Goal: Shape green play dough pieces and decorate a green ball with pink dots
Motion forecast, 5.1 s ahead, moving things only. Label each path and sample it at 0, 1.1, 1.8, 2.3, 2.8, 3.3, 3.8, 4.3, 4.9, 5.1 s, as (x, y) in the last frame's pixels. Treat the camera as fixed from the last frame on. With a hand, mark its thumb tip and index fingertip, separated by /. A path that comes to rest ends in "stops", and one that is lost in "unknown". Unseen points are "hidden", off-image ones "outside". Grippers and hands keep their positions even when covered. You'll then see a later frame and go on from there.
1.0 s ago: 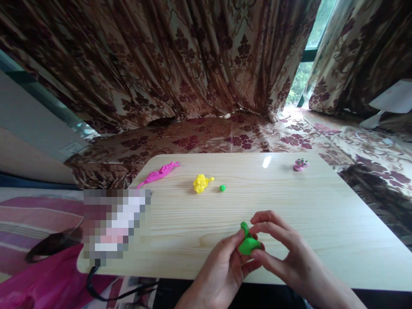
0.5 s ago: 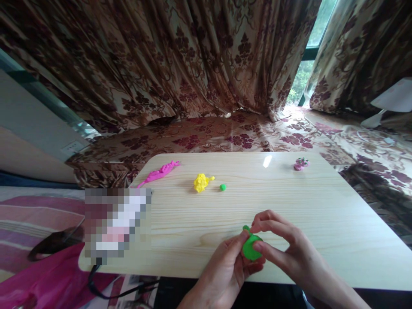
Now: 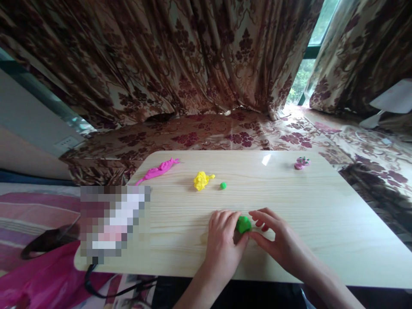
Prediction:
green play dough stem with flat base: (243, 225) (239, 226) (245, 235) (251, 233) (250, 238) (249, 236) (253, 236) (252, 239) stops
left hand: (245, 232)/(247, 216) (220, 234)/(224, 220) (230, 231)/(245, 222) (231, 231)/(246, 219) (228, 231)/(246, 219) (227, 227)/(247, 218) (228, 231)/(247, 219) (227, 234)/(247, 221) stops
right hand: (255, 233)/(248, 219) (241, 227)/(237, 229) (246, 239)/(237, 237) (253, 240)/(242, 229) (252, 245)/(247, 247) (252, 243)/(250, 248) (254, 242)/(249, 233) (254, 247)/(245, 244) (256, 246)/(249, 243) (256, 249)/(249, 245)

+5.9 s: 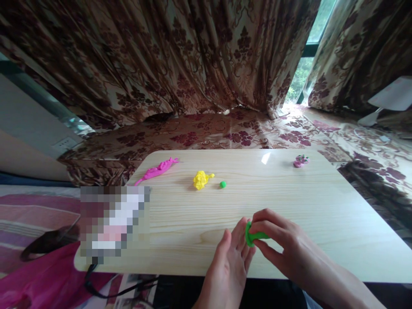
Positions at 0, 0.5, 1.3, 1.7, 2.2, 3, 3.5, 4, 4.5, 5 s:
green play dough stem with flat base: (254, 235) (254, 237) (254, 239) (253, 238) (254, 214) (259, 214) (259, 221) (258, 228) (261, 226) (256, 226)
left hand: (228, 228)/(247, 217) (229, 235)/(247, 219) (226, 230)/(246, 218) (226, 231)/(247, 219) (243, 214)/(248, 205) (258, 218)/(259, 215) (260, 221)/(258, 218) (262, 227)/(261, 223) (262, 232)/(266, 228) (258, 230)/(260, 228)
right hand: (259, 241)/(251, 239) (256, 241)/(250, 243) (254, 247)/(249, 243) (252, 245)/(246, 240) (260, 216)/(250, 212) (270, 213)/(261, 207) (265, 222)/(257, 210) (263, 225)/(255, 215) (268, 228)/(258, 220) (270, 226)/(261, 219)

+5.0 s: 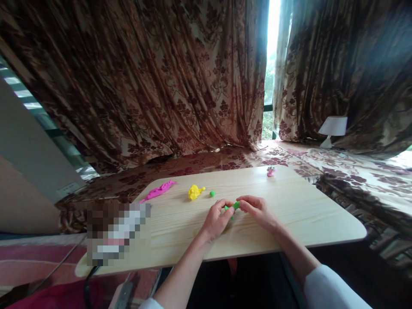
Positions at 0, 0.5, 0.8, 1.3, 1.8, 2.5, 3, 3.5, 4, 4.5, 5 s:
green play dough stem with flat base: (233, 207) (233, 206) (234, 201) (236, 203) (233, 198) stops
left hand: (234, 208)/(237, 209) (231, 205)/(235, 205) (232, 206)/(230, 195) (230, 203)/(233, 198) (233, 206)/(235, 202) (233, 207)/(236, 202) (232, 206)/(236, 203) (234, 208)/(237, 206) (233, 208)/(237, 205) stops

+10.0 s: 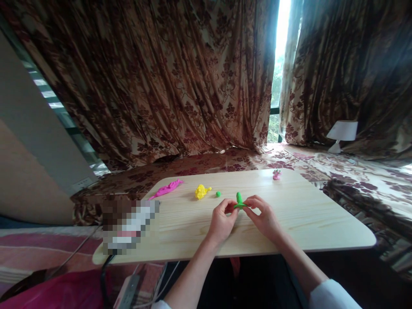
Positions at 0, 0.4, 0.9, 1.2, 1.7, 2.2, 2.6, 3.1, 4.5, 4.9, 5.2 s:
green play dough stem with flat base: (239, 202) (240, 203) (239, 204) (240, 206) (242, 208) (240, 204) (241, 207) (244, 211) (240, 219) stops
left hand: (239, 209)/(239, 206) (240, 209)/(241, 208) (238, 208)/(241, 205) (238, 208)/(240, 206) (240, 210)/(241, 208) (239, 209)/(239, 206) (240, 210)/(241, 209) (239, 218)/(244, 217) (229, 215)/(235, 214) (234, 217)/(238, 216) (231, 215)/(236, 213)
right hand: (245, 208)/(243, 206) (245, 208)/(241, 206) (246, 207)/(242, 203) (247, 206)/(243, 206) (246, 206)/(241, 205) (247, 206)/(244, 204) (245, 207)/(242, 205) (250, 205)/(245, 206) (241, 218)/(246, 221) (246, 217)/(238, 210) (245, 217)/(243, 218)

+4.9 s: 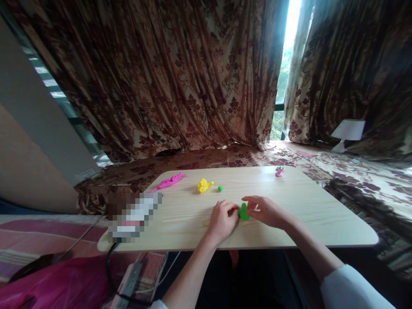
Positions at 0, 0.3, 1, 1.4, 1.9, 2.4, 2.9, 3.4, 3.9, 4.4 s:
left hand: (237, 210)/(241, 210) (234, 208)/(239, 207) (234, 208)/(239, 208) (236, 208)/(240, 209) (240, 211)/(243, 212) (242, 213)/(245, 210) (244, 215)/(249, 210) (242, 212)/(247, 206) (235, 209)/(241, 205) (223, 187)/(227, 184)
right hand: (249, 212)/(241, 204) (248, 212)/(246, 212) (247, 212)/(246, 212) (250, 208)/(246, 207) (251, 213)/(250, 213) (260, 208)/(259, 214) (273, 226)/(253, 217) (257, 212)/(250, 202) (247, 209)/(247, 206) (260, 207)/(256, 198)

